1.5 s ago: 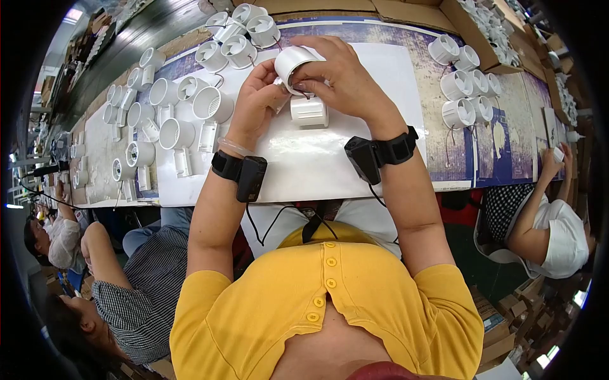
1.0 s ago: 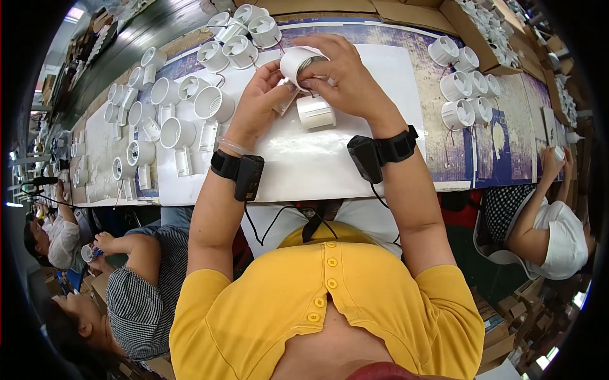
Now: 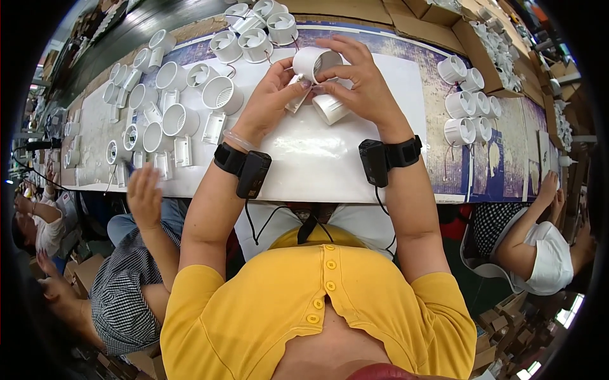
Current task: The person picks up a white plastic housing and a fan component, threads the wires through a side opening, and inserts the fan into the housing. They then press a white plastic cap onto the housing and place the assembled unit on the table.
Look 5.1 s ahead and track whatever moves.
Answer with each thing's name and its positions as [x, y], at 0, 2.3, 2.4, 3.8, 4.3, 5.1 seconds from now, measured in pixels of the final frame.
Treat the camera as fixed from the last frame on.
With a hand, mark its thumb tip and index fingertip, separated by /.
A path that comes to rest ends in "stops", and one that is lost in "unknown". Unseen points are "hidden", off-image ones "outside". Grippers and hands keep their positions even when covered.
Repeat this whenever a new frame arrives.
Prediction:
white plastic housing with handle: [324, 104] [323, 89] [324, 89] [318, 103] stops
white fan component with wires: [316, 65] [330, 72] [331, 72] [323, 84] stops
left hand: [307, 80]/[302, 61] [313, 101]/[307, 95] [313, 102]/[307, 96] [307, 107]/[302, 102] [303, 111]/[304, 106] [308, 110]/[306, 108]
right hand: [324, 87]/[320, 78] [326, 84]/[315, 59] [326, 84]/[315, 59] [315, 92]/[302, 75] stops

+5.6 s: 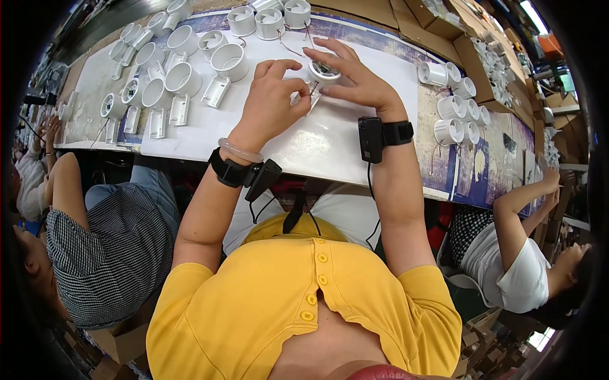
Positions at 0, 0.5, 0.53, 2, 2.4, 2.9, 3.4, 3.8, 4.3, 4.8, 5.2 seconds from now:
white plastic housing with handle: [319, 84] [322, 82] [323, 80] [312, 57] [305, 49] [305, 50] [307, 61] [314, 70] [312, 65] stops
white fan component with wires: [324, 67] [338, 59] [339, 57] [310, 39] [311, 38] [311, 39] [303, 37] [316, 47] [308, 39] [305, 38] [310, 43]
left hand: [303, 97]/[303, 95] [312, 36]/[321, 43] [315, 34]/[326, 44] [320, 37]/[300, 28] [332, 49]/[301, 27] [333, 52]/[301, 27] [306, 31]/[297, 26] [301, 31]/[316, 38] [300, 31]/[303, 28] [304, 34]/[300, 26] [310, 35]/[305, 33]
right hand: [322, 84]/[306, 53] [334, 77]/[319, 40] [337, 75]/[321, 38] [323, 66]/[327, 63] [323, 65]/[327, 64] [326, 64]/[331, 64] [332, 57]/[331, 59] [332, 52]/[330, 64] [328, 59]/[327, 62] [319, 61]/[321, 60] [328, 57]/[330, 57]

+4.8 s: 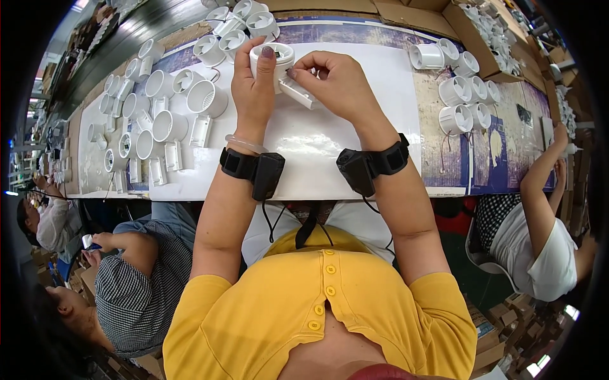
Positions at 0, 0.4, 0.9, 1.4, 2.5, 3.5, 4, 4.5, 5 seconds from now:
white plastic housing with handle: [284, 81] [287, 85] [306, 81] [301, 83] [313, 93] [308, 89] [315, 96] [306, 88] [304, 81]
white fan component with wires: [273, 54] [280, 58] [303, 56] [301, 60] [312, 68] hidden hidden hidden hidden
left hand: [269, 51]/[265, 42] [275, 52]/[273, 47] [319, 93]/[302, 48] [313, 96]/[299, 52] [324, 107]/[312, 62] [325, 108]/[314, 63] [329, 112]/[317, 65] [327, 107]/[310, 57] [326, 100]/[308, 54]
right hand: [294, 76]/[297, 72] [301, 70]/[304, 69] [315, 67]/[316, 66] [322, 53]/[318, 47] [320, 48]/[316, 49] [331, 43]/[328, 72] [336, 39]/[327, 63] [311, 54]/[300, 54] [317, 60]/[307, 55]

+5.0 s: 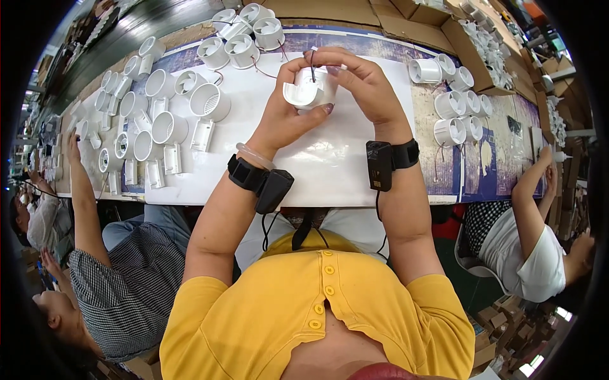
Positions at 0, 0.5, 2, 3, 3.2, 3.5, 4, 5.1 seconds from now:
white plastic housing with handle: [309, 91] [318, 95] [322, 107] [319, 108] [318, 108] [319, 107] [305, 93] [315, 91]
left hand: [329, 110]/[313, 64] [333, 112]/[316, 65] [336, 113]/[300, 51] [336, 120]/[304, 48] [335, 119]/[303, 48] [333, 118]/[301, 50] [330, 100]/[294, 51] [334, 104]/[310, 65]
right hand: [324, 71]/[314, 66] [323, 66]/[316, 59] [312, 69]/[299, 69] [314, 72]/[301, 74] [312, 73]/[300, 74] [312, 74]/[298, 73] [325, 65]/[301, 61] [316, 74]/[309, 63]

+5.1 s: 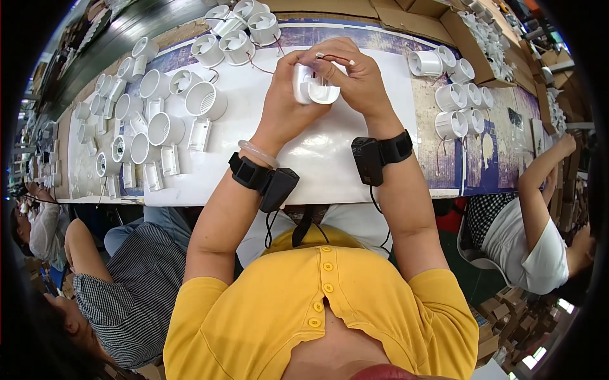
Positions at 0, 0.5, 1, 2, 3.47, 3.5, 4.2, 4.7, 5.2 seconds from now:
white plastic housing with handle: [313, 86] [286, 72] [316, 83] [322, 86] [327, 78] [324, 80] [311, 77] [327, 56] [323, 60]
left hand: [333, 99]/[307, 59] [324, 83]/[284, 47] [340, 95]/[303, 50] [275, 55]/[305, 64] [317, 76]/[308, 48] [313, 76]/[306, 49] [294, 64]/[303, 55] [298, 59]/[264, 42] [331, 71]/[267, 33]
right hand: [313, 68]/[306, 58] [319, 51]/[301, 40] [342, 48]/[319, 48] [355, 48]/[315, 58] [375, 48]/[333, 48] [371, 49]/[330, 50] [342, 54]/[313, 53] [371, 42]/[354, 36] [363, 36]/[345, 32]

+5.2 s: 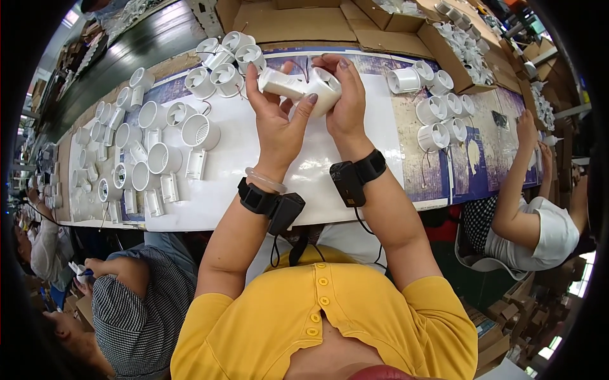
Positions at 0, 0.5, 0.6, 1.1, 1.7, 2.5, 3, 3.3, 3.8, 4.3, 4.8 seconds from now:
white plastic housing with handle: [306, 88] [309, 95] [315, 91] [280, 130] [93, 188] hidden hidden hidden hidden hidden hidden
white fan component with wires: [325, 80] [315, 95] [312, 98] [299, 117] [87, 180] hidden hidden hidden hidden hidden hidden
white plastic housing with handle: [200, 134] [200, 134] [200, 134] [200, 134] [200, 134] [200, 134] [250, 137] [247, 141] [248, 144] [255, 142] [250, 146]
white fan component with wires: [403, 81] [403, 81] [403, 81] [403, 81] [403, 81] [403, 81] [403, 81] [403, 81] [403, 81] [403, 81] [280, 46]
white fan component with wires: [423, 74] [423, 74] [423, 74] [423, 74] [423, 74] [423, 74] [423, 74] [423, 74] [423, 74] [423, 74] [301, 58]
white fan component with wires: [441, 84] [441, 84] [441, 84] [441, 84] [441, 84] [441, 84] [441, 84] [441, 84] [441, 84] [428, 71] [331, 55]
white fan component with wires: [432, 110] [432, 110] [432, 110] [432, 110] [432, 110] [432, 110] [432, 110] [432, 110] [341, 105] [325, 109] [325, 109]
white fan component with wires: [453, 105] [453, 105] [453, 105] [453, 105] [453, 105] [453, 105] [453, 105] [453, 105] [353, 81] [285, 88] [285, 88]
white fan component with wires: [467, 105] [467, 105] [467, 105] [467, 105] [467, 105] [467, 105] [467, 105] [462, 103] [375, 73] [320, 72] [320, 72]
white fan component with wires: [434, 137] [434, 137] [434, 137] [434, 137] [434, 137] [434, 137] [434, 137] [434, 137] [372, 148] [361, 145] [361, 145]
white fan component with wires: [456, 130] [456, 130] [456, 130] [456, 130] [456, 130] [456, 130] [456, 130] [456, 130] [373, 109] [357, 106] [357, 106]
left hand: [315, 99]/[255, 66] [323, 105]/[269, 66] [327, 106]/[279, 65] [261, 152]/[245, 124] [97, 194]/[93, 204] [194, 146]/[168, 128] [247, 154]/[228, 127] [242, 168]/[225, 143] [242, 170]/[226, 148] stops
right hand: [343, 63]/[326, 60] [343, 65]/[327, 64] [349, 64]/[332, 64] [330, 82]/[310, 79] [320, 81]/[305, 81] [298, 82]/[286, 85] [432, 67]/[439, 61] [467, 98]/[470, 98] [377, 68]/[383, 61] [431, 57]/[429, 56] [350, 43]/[349, 38]

